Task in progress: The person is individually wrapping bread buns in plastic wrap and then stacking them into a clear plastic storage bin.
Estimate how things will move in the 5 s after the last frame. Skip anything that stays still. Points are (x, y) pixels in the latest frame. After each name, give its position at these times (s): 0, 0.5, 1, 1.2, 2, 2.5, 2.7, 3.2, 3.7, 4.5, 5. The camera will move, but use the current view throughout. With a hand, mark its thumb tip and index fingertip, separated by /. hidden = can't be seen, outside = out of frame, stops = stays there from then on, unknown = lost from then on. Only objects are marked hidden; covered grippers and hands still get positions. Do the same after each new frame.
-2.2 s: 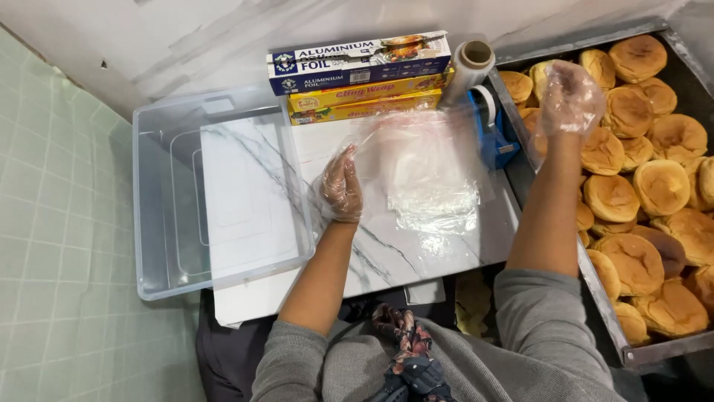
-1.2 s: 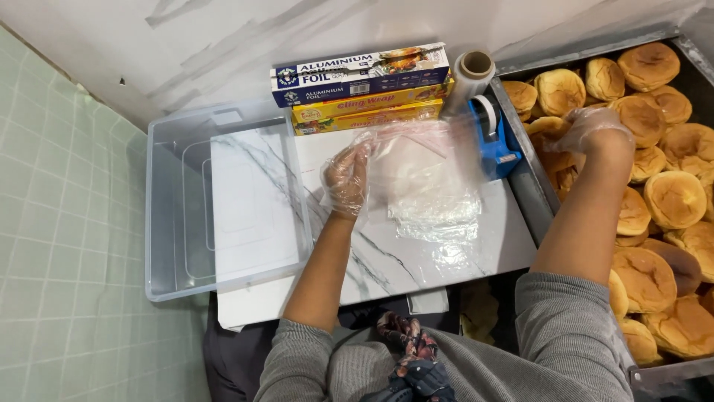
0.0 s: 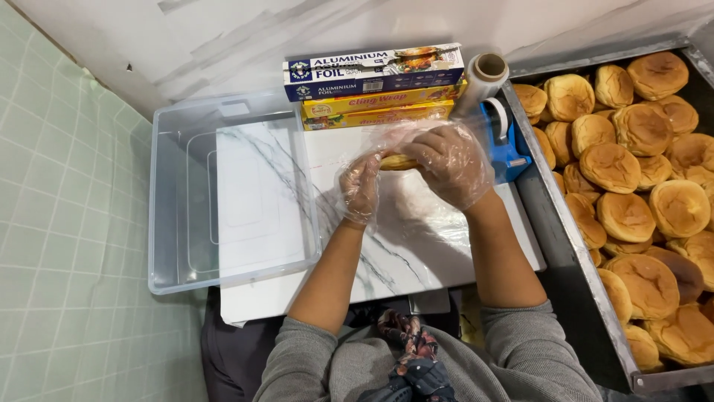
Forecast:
golden bread bun: (404, 161) (390, 170) (391, 173) (393, 169) (403, 154) (405, 161) (388, 153) (400, 151) (394, 155) (398, 171) (395, 177)
clear plastic bag: (402, 162) (396, 167) (395, 166) (397, 163) (406, 138) (404, 148) (390, 137) (404, 141) (396, 144) (400, 160) (396, 166)
left hand: (376, 156)/(389, 151) (364, 154)/(379, 150) (355, 152)/(366, 150) (352, 152)/(361, 143) (373, 147)/(372, 142) (402, 163)/(393, 151) (378, 155)/(376, 146) (389, 161)/(383, 144) (379, 158)/(377, 146) (391, 164)/(378, 140) (366, 150)/(372, 146)
right hand: (408, 157)/(406, 150) (393, 179)/(400, 166) (407, 196)/(415, 120) (399, 177)/(397, 160) (438, 136)/(429, 124) (453, 138)/(435, 115) (418, 155)/(423, 142) (436, 142)/(437, 145) (425, 145)/(427, 148) (421, 152)/(423, 150) (421, 152)/(429, 151)

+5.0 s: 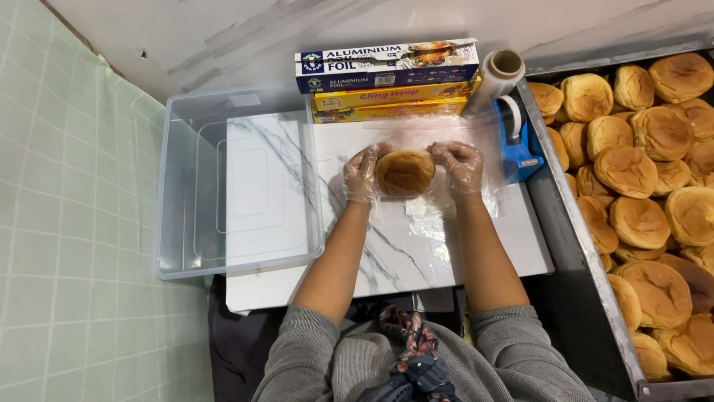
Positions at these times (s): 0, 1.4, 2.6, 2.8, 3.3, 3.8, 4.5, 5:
golden bread bun: (405, 173) (414, 165) (262, 104) (271, 101) stops
clear plastic bag: (407, 162) (416, 150) (260, 88) (269, 86) stops
left hand: (377, 145)/(383, 141) (402, 155)/(394, 139) (267, 106)/(251, 94) (281, 107)/(264, 90) (270, 109)/(256, 93) (238, 90)/(236, 90) (214, 83)/(195, 78) (399, 154)/(383, 135)
right hand: (433, 149)/(441, 148) (443, 142)/(441, 141) (481, 137)/(460, 139) (479, 138)/(459, 140) (477, 138)/(459, 142) (486, 140)/(484, 141) (491, 138)/(487, 134) (426, 163)/(449, 137)

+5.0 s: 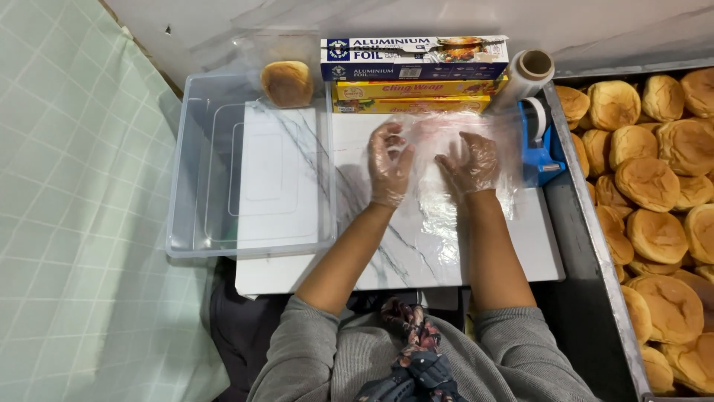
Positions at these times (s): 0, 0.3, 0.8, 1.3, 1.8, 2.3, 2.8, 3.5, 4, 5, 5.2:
clear plastic bag: (446, 162) (450, 161) (443, 136) (444, 141) (434, 145) (436, 151) (433, 151) (431, 153) (426, 155) (408, 162) (411, 162)
left hand: (413, 145)/(398, 126) (394, 159)/(388, 136) (406, 146)/(388, 127) (408, 145)/(405, 144) (407, 148)/(404, 145) (399, 146)/(402, 156) (422, 154)/(398, 130) (430, 165)/(428, 158) (430, 167)/(428, 161) (414, 161)/(418, 158) (412, 161)/(418, 156)
right hand: (438, 157)/(463, 133) (446, 152)/(468, 134) (475, 139)/(485, 138) (479, 138)/(506, 116) (454, 148)/(462, 140) (474, 144)/(486, 135) (466, 145)/(468, 145) (438, 159)/(448, 156) (433, 165)/(435, 158) (430, 157)/(441, 145) (434, 150)/(445, 153)

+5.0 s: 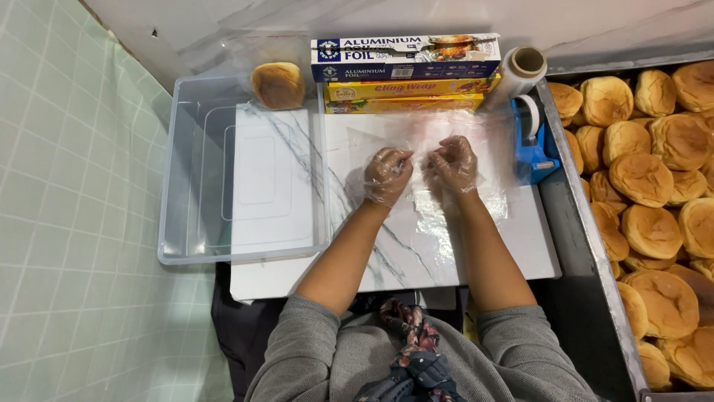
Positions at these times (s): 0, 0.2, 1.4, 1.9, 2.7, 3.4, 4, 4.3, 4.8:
clear plastic bag: (402, 162) (404, 162) (422, 157) (418, 149) (397, 164) (392, 162) (389, 163) (388, 160) (393, 153)
left hand: (408, 160)/(412, 157) (406, 160)/(412, 156) (418, 159)/(418, 160) (425, 162)/(422, 165) (372, 146)/(390, 122) (356, 137)/(358, 126) (350, 141)/(357, 136) (344, 143)/(351, 136) (342, 144)/(371, 132)
right hand: (424, 156)/(435, 144) (427, 149)/(438, 152) (434, 157)/(412, 135) (426, 128)/(405, 108) (403, 159)/(389, 127) (383, 177)/(387, 146) (401, 170)/(403, 156) (500, 110)/(515, 87) (619, 160)/(666, 154)

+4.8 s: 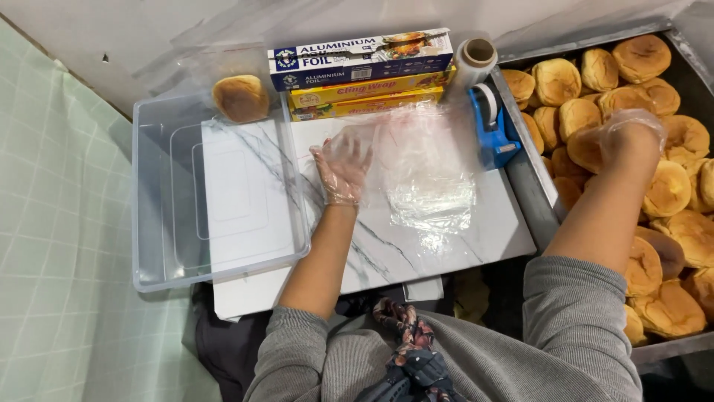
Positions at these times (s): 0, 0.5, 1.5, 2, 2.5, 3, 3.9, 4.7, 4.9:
golden bread bun: (589, 148) (588, 148) (563, 105) (422, 148) (406, 150) (398, 133) (453, 106) (409, 148) (400, 151)
clear plastic bag: (363, 154) (360, 153) (359, 157) (359, 157) (357, 157) (360, 147) (369, 136) (382, 152) (387, 154)
left hand: (311, 151)/(338, 136) (313, 150)/(328, 140) (308, 154)/(336, 140) (306, 156)/(325, 147) (308, 154)/(326, 142) (347, 165)/(340, 134) (338, 145)/(344, 143) (361, 140)/(365, 131) (377, 152)/(374, 137)
right hand: (573, 138)/(614, 127) (604, 149)/(649, 147) (573, 108)/(585, 90) (424, 154)/(446, 144) (407, 156)/(404, 160) (408, 132)/(416, 118) (458, 118)/(484, 112) (417, 134)/(433, 116) (409, 135)/(428, 124)

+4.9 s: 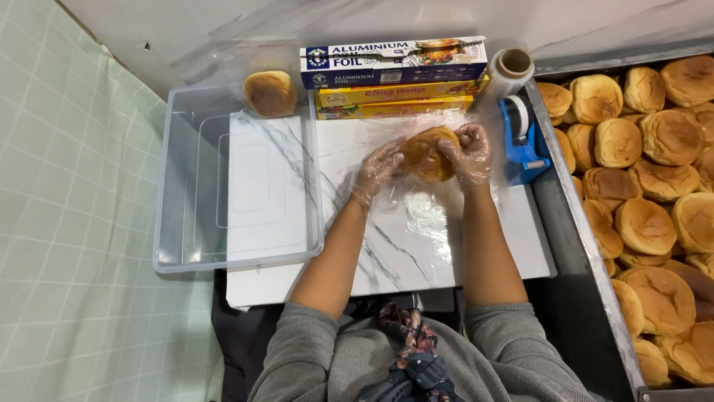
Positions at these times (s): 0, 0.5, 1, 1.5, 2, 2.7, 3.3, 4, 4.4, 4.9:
golden bread bun: (430, 154) (400, 144) (397, 139) (401, 149) (404, 151) (405, 158) (405, 153) (425, 151) (414, 165) (401, 161)
clear plastic bag: (415, 156) (395, 145) (394, 143) (405, 145) (407, 148) (403, 154) (408, 145) (423, 137) (416, 152) (406, 146)
left hand: (405, 153)/(403, 138) (386, 136)/(386, 132) (382, 136)/(379, 130) (385, 143)/(378, 129) (388, 140)/(387, 129) (363, 138)/(400, 133) (362, 138)/(393, 133) (378, 143)/(381, 124) (393, 149)/(388, 143) (368, 139)/(373, 143)
right hand: (440, 139)/(461, 129) (457, 126)/(463, 121) (436, 138)/(440, 139) (425, 149)/(438, 124) (430, 141)/(438, 125) (432, 138)/(437, 137) (441, 132)/(453, 115) (469, 126)/(453, 117) (453, 134)/(438, 131) (440, 142)/(440, 132)

